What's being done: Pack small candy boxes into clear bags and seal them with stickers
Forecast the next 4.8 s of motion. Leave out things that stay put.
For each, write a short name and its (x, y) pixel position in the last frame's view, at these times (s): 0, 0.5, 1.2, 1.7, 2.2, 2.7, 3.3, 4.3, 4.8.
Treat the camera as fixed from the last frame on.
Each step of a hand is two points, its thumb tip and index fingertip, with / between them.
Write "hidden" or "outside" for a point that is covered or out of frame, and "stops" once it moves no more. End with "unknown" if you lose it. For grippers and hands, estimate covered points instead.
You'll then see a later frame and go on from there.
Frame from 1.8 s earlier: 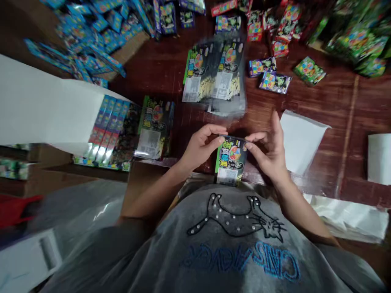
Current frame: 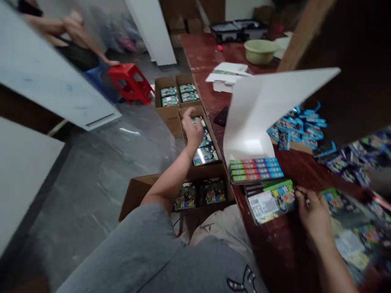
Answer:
filled clear candy bag with green and black print: (272, 202) (277, 205) (264, 215) (263, 195) (280, 188) (274, 193) (281, 212) hidden hidden
stack of filled candy bags: (269, 205) (269, 205) (265, 220) (263, 211) (278, 201) (275, 206) (284, 227) hidden hidden
left hand: (202, 118)/(200, 105) (216, 125)/(219, 114) (237, 216)/(246, 219) (250, 225)/(253, 186) unknown
right hand: (300, 192)/(297, 192) (295, 191)/(295, 191) (289, 206)/(285, 207) (270, 227)/(276, 191) (287, 215)/(288, 178) (284, 214)/(287, 174) (299, 272)/(354, 240) (274, 152)/(286, 136) (321, 198)/(344, 188)

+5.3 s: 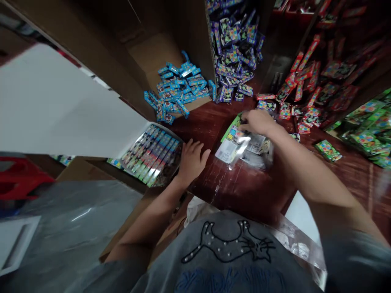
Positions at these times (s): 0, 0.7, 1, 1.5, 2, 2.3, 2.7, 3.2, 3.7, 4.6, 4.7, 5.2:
clear candy bag with green and black print: (232, 141) (251, 173) (251, 174) (243, 171) stops
small blue candy box: hidden hidden hidden hidden hidden (212, 117) (275, 169) (274, 180) (267, 188) stops
small blue candy box: hidden hidden hidden hidden hidden (217, 101) (302, 154) (303, 180) stops
small blue candy box: hidden hidden hidden hidden hidden hidden (256, 139) (256, 139) (260, 140) (280, 160) stops
small purple candy box: hidden hidden hidden hidden hidden (230, 94) (307, 161) (304, 163) (275, 195) (277, 198) stops
small purple candy box: hidden hidden hidden hidden hidden (247, 86) (318, 155) (317, 162) (323, 165) stops
left hand: (209, 150)/(204, 143) (253, 164)/(248, 160) (243, 180)/(242, 172) unknown
right hand: (239, 127)/(243, 125) (260, 170)/(257, 177) (261, 171)/(258, 171) (272, 149)/(276, 140) (223, 96)/(215, 92) (243, 105)/(236, 93) (321, 174)/(319, 157) (305, 175)/(313, 153) (292, 194)/(292, 184) (308, 160)/(311, 141) (302, 149)/(302, 132) (290, 123)/(285, 112)

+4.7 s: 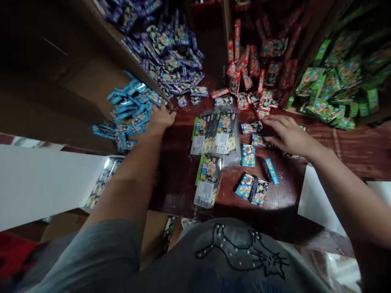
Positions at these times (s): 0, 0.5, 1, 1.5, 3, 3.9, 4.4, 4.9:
clear candy bag with green and black print: (208, 181) (208, 181) (208, 181) (208, 181) (208, 181) (208, 181) (208, 181) (218, 201)
small blue candy box: (271, 171) (271, 171) (271, 171) (271, 171) (282, 164) stops
small blue candy box: hidden hidden (237, 122) (238, 166) (247, 159) stops
small red candy box: hidden hidden hidden hidden hidden (263, 105) (315, 204) (288, 203)
small green candy box: (291, 127) (291, 127) (291, 127) (291, 127) (291, 127) (332, 141) (329, 229) (310, 210)
right hand: (265, 137)/(261, 120) (244, 115)/(238, 104) (273, 176)/(269, 142) (259, 200)/(269, 162) (270, 189)/(277, 158) (346, 141)/(333, 128) (332, 217)/(318, 206) (313, 235)/(330, 192)

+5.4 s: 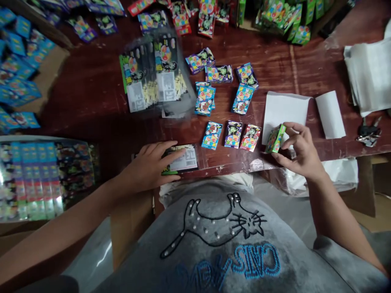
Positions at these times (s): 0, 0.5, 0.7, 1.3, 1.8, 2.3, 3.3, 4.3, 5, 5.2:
clear candy bag with green and black print: (171, 160) (171, 157) (174, 156) (179, 158) (186, 152) (188, 152) (197, 151) (207, 142) (214, 144) (211, 142)
small blue candy box: (212, 135) (212, 135) (213, 136) (205, 152) hidden hidden hidden hidden hidden hidden
small purple candy box: (233, 134) (233, 134) (231, 136) (225, 142) (221, 146) (215, 150) hidden hidden hidden hidden
small red candy box: (250, 138) (250, 138) (250, 138) (250, 138) hidden hidden (224, 149) hidden hidden hidden
small green candy box: (276, 139) (265, 147) (265, 147) (265, 147) (265, 147) (265, 147) (265, 147) (229, 130) hidden hidden
left hand: (176, 171)/(184, 151) (178, 171)/(180, 148) (183, 171)/(184, 146) (186, 170)/(188, 148) (195, 167)/(196, 142) (197, 166)/(195, 139) (204, 166)/(203, 138) (212, 158)/(209, 128) (216, 138)/(214, 119) (205, 126)/(207, 121)
right hand: (275, 156)/(285, 149) (247, 161)/(259, 121) (213, 154)/(207, 130) (213, 178)/(202, 135) (224, 163)/(212, 137) (213, 169)/(202, 136) (222, 166)/(212, 144) (231, 158)/(226, 116) (231, 131)/(229, 119) (228, 132)/(231, 119)

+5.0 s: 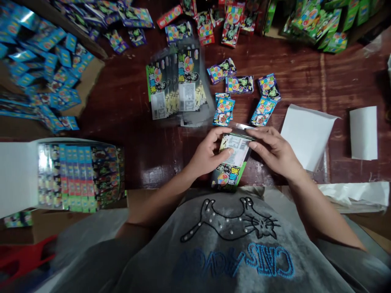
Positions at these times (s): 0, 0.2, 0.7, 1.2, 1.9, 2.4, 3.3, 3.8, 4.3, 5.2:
clear candy bag with green and black print: (231, 161) (229, 161) (228, 164) (235, 166) (270, 161) stops
white sticker sheet: (307, 136) (307, 136) (307, 136) (307, 136) (302, 140) (306, 139) (314, 149) (303, 155) (306, 152) (306, 152)
left hand: (232, 152)/(231, 133) (223, 140)/(225, 135) (229, 141)/(227, 142) (241, 148)/(237, 146) (291, 146)/(290, 146) (292, 140)/(302, 127) (301, 124)/(298, 127) (289, 129)/(288, 133) (286, 127)/(300, 123) (289, 108)/(308, 101)
right hand: (249, 147)/(246, 133) (245, 148)/(249, 134) (242, 149)/(240, 147) (259, 150)/(253, 154) (302, 128)/(306, 120) (310, 123)/(321, 115) (338, 119)/(325, 110) (334, 110)/(325, 106) (319, 112)/(313, 85) (317, 114)/(315, 85)

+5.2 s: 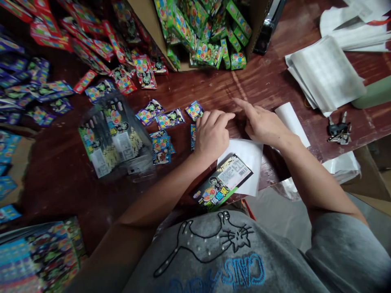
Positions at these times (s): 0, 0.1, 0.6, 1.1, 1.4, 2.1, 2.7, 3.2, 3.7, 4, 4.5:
clear candy bag with green and black print: (223, 181) (223, 181) (223, 181) (223, 181) (223, 181) (223, 181) (223, 181) (223, 181) (226, 184) (201, 203) (158, 230)
curled white backing paper: (293, 124) (293, 124) (293, 119) (296, 119) (297, 115) (297, 115) (296, 116) (297, 116) stops
left hand: (219, 128)/(233, 117) (218, 128)/(233, 116) (224, 123)/(235, 113) (224, 123)/(231, 117) (224, 124)/(234, 117) (222, 132)/(232, 124) (222, 129)/(232, 120) (225, 127)/(233, 120) (240, 166)/(240, 154) (208, 182)/(211, 180) (165, 203)/(166, 198)
right hand: (248, 123)/(234, 100) (248, 123)/(234, 100) (250, 125)/(239, 98) (246, 120)/(235, 101) (240, 117)/(231, 99) (240, 116)/(228, 98) (247, 123)/(236, 96) (244, 119)/(233, 95) (249, 125)/(242, 91) (231, 177)/(223, 128) (174, 198)/(142, 164)

